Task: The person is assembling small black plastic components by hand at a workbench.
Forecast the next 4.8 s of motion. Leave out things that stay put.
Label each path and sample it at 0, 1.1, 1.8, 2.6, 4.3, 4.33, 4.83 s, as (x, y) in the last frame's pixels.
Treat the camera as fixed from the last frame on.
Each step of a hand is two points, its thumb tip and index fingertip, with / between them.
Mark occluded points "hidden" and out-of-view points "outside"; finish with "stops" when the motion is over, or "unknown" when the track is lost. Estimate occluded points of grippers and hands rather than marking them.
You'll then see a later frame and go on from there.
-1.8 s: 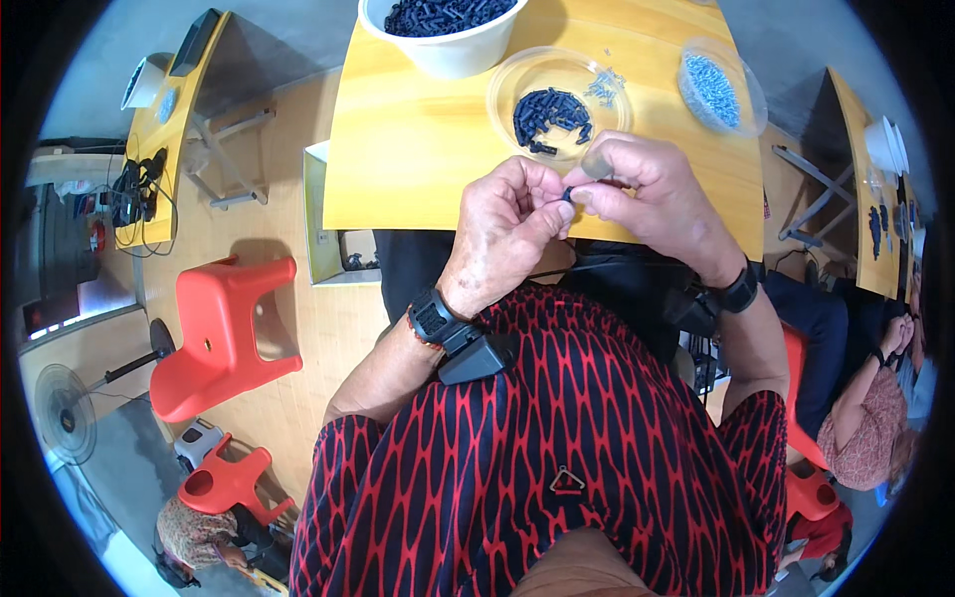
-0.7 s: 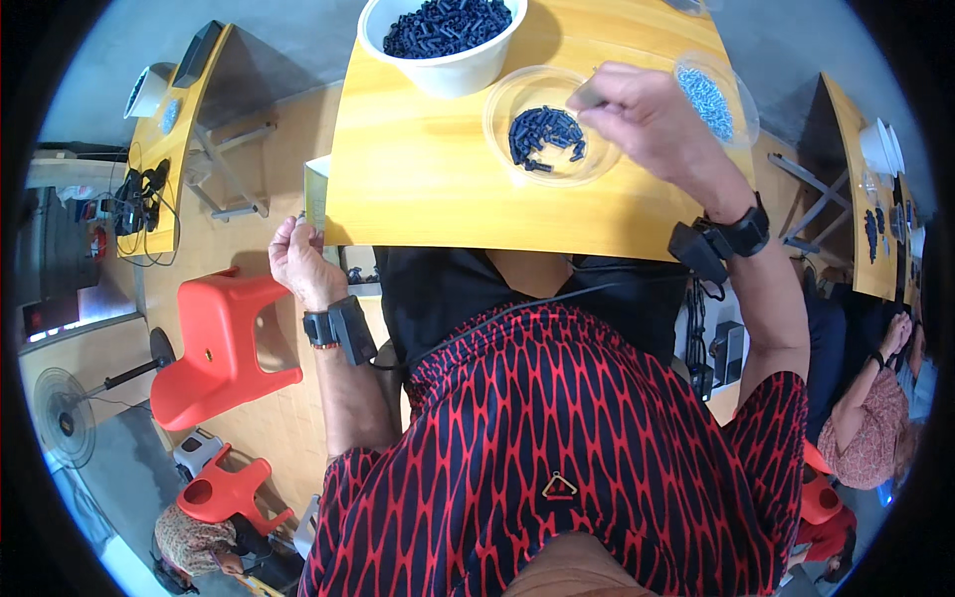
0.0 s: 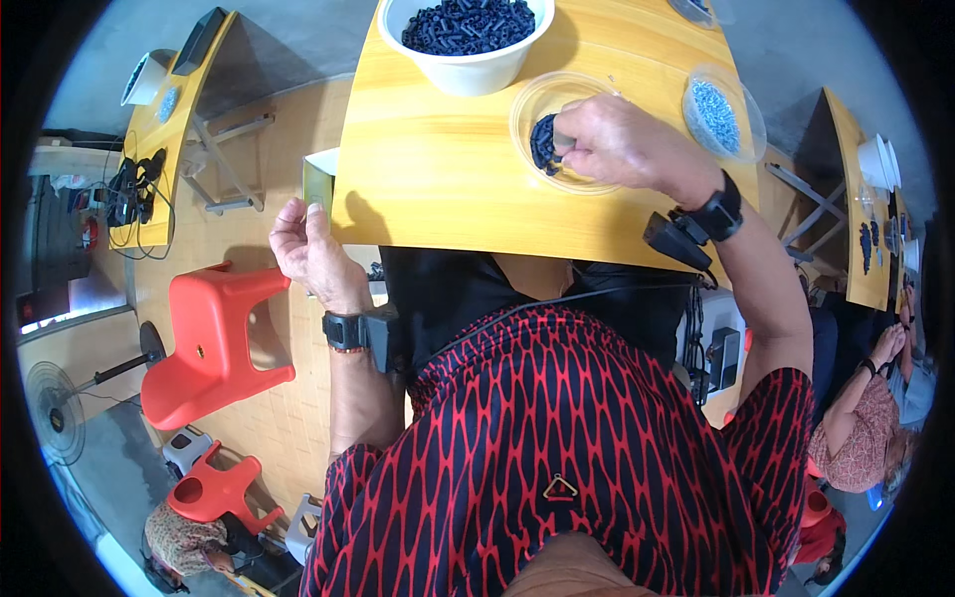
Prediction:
small black plastic component: hidden (586, 233) (580, 226) (577, 231) (553, 200) stops
left hand: (314, 209)/(300, 205) (582, 239)/(583, 223) (572, 232)/(577, 222) (568, 233)/(571, 227) (542, 204)/(551, 199) stops
right hand: (574, 155)/(575, 146) (650, 97)/(646, 85) (632, 59)/(636, 59) (610, 247)/(612, 233) (607, 156)/(607, 150) (607, 156)/(608, 151) (612, 136)/(615, 139)

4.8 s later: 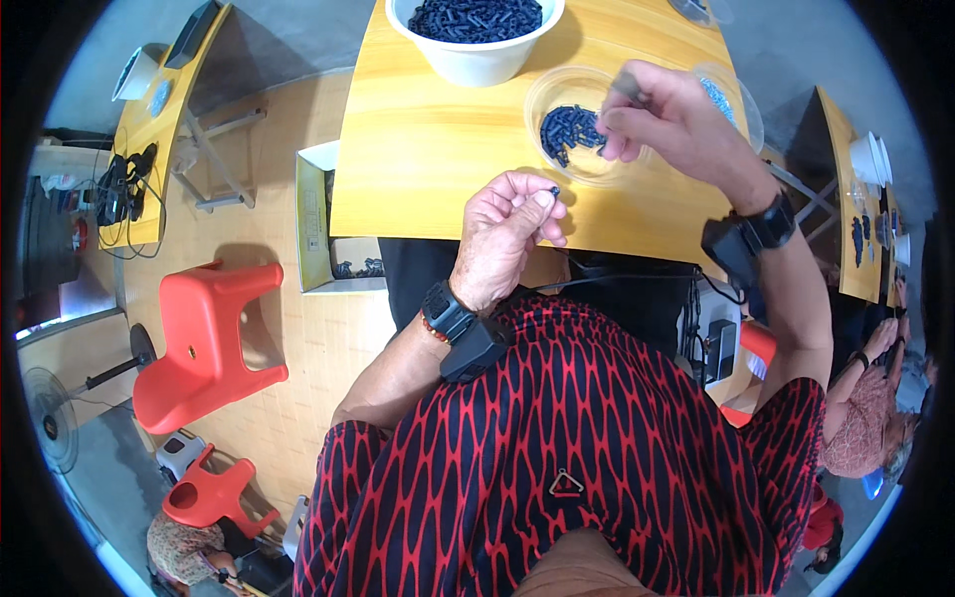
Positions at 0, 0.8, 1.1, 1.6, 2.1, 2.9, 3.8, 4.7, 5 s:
small black plastic component: (554, 191) (566, 205) (569, 207) (570, 209) (561, 196) (561, 195) (573, 207) (550, 190) (542, 184)
left hand: (543, 194)/(551, 187) (555, 207)/(562, 199) (557, 207)/(563, 201) (561, 214)/(563, 207) (545, 201)/(552, 200) (550, 200)/(553, 193) (555, 205)/(570, 204) (557, 219)/(559, 226) (532, 190)/(534, 197)
right hand: (612, 122)/(614, 125) (599, 200)/(592, 196) (594, 199)/(590, 198) (588, 199)/(600, 205) (576, 193)/(588, 194) (582, 201)/(609, 203) (570, 240)/(597, 217) (568, 251)/(580, 234) (568, 226)/(569, 193)

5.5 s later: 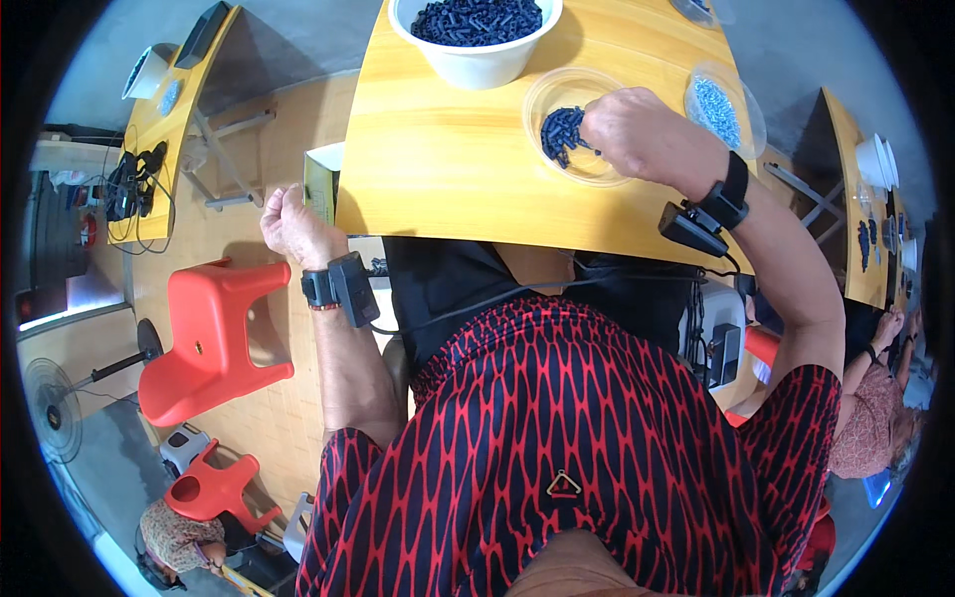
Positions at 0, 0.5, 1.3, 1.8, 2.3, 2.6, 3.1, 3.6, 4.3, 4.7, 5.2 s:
clear plastic bowl of black parts: (577, 127) (577, 127) (584, 131) (548, 117) stops
small black plastic component: hidden (601, 165) (596, 243) (532, 199) (581, 229) (586, 223) (576, 212) (579, 216) (573, 215) (569, 210) (571, 207)
tiny light blue pin: hidden hidden hidden hidden hidden (644, 138) (591, 205) (584, 213) (576, 214) (572, 208) (573, 205)
left hand: (294, 183)/(285, 188) (454, 154)/(449, 141) (589, 241)/(594, 235) (527, 199)/(531, 193) (577, 228)/(580, 225) (582, 225)/(587, 220) (561, 207)/(573, 205) (566, 219)/(571, 208) (563, 220)/(560, 213) (564, 215)/(568, 197) (568, 212)/(570, 201)
right hand: (604, 141)/(605, 138) (617, 174)/(625, 162) (648, 148)/(650, 130) (641, 127)/(639, 116) (633, 130)/(637, 128) (652, 142)/(652, 142) (607, 206)/(597, 193) (604, 209)/(603, 199) (592, 228)/(596, 221) (596, 125)/(600, 121) (569, 148)/(566, 139)

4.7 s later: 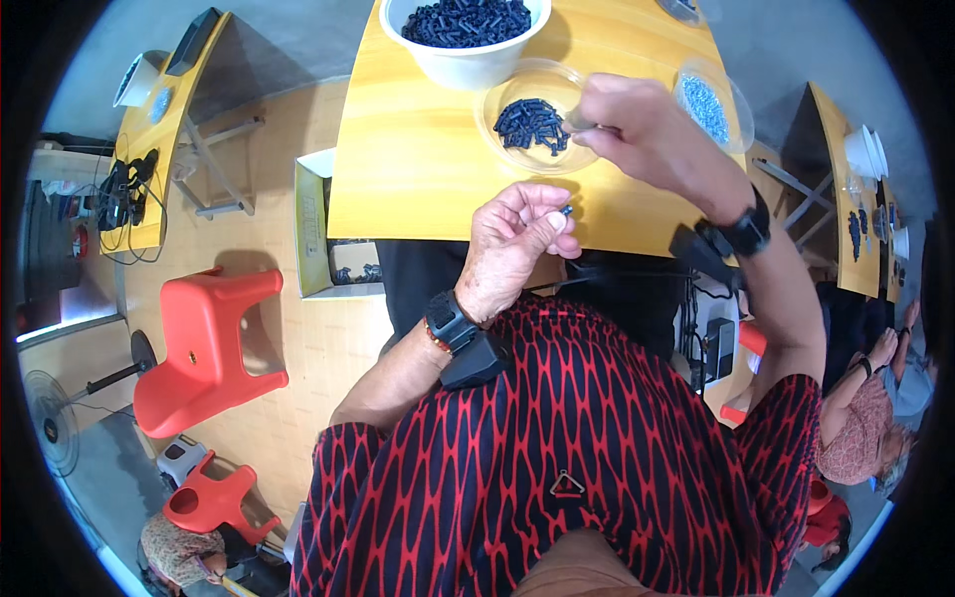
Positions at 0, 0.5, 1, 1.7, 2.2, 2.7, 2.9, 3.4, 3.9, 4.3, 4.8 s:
small black plastic component: (566, 210) (568, 207) (562, 203) (571, 217) (572, 219) (572, 220) (571, 222) (580, 225) (577, 226) hidden hidden
left hand: (561, 215)/(564, 198) (565, 213)/(566, 202) (558, 209)/(561, 198) (562, 222)/(566, 212) (565, 226)/(568, 218) (569, 229)/(569, 222) (570, 229)/(570, 223) (568, 231)/(573, 224) (564, 227)/(572, 226) (569, 234)/(573, 236) (323, 154)/(321, 159)
right hand: (591, 127)/(595, 123) (564, 149)/(560, 141) (553, 139)/(548, 131) (598, 208)/(587, 195) (592, 211)/(583, 199) (588, 214)/(584, 209) (584, 221)/(587, 223) (592, 237)/(578, 206) (573, 252)/(593, 233) (571, 265)/(592, 243) (559, 109)/(556, 103)

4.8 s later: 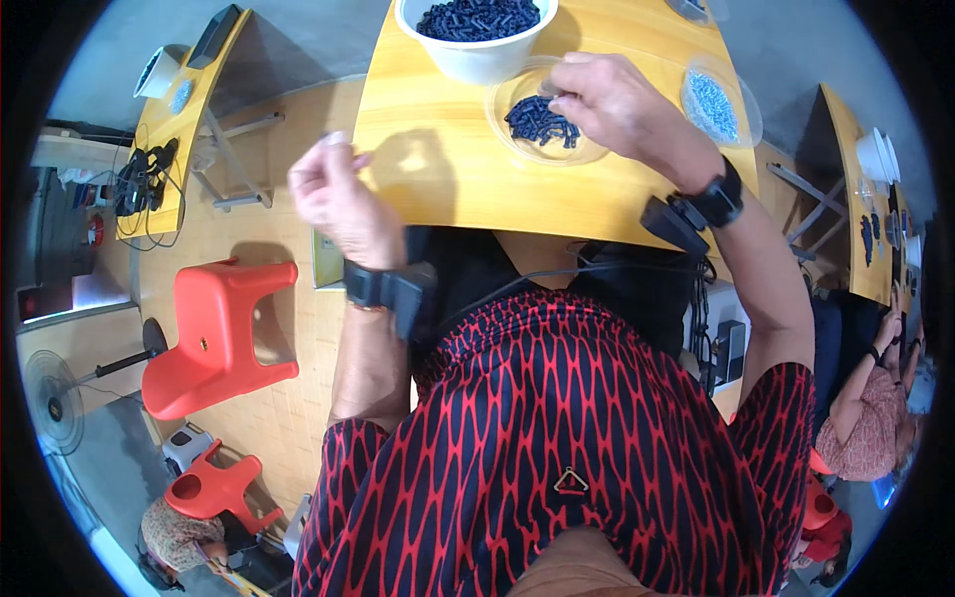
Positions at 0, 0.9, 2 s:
small black plastic component: hidden (521, 118) (574, 216)
left hand: (332, 143)/(330, 148) (304, 160)/(281, 164) (567, 217)/(572, 209)
right hand: (560, 98)/(557, 93) (539, 116)/(538, 108) (636, 133)/(641, 133)

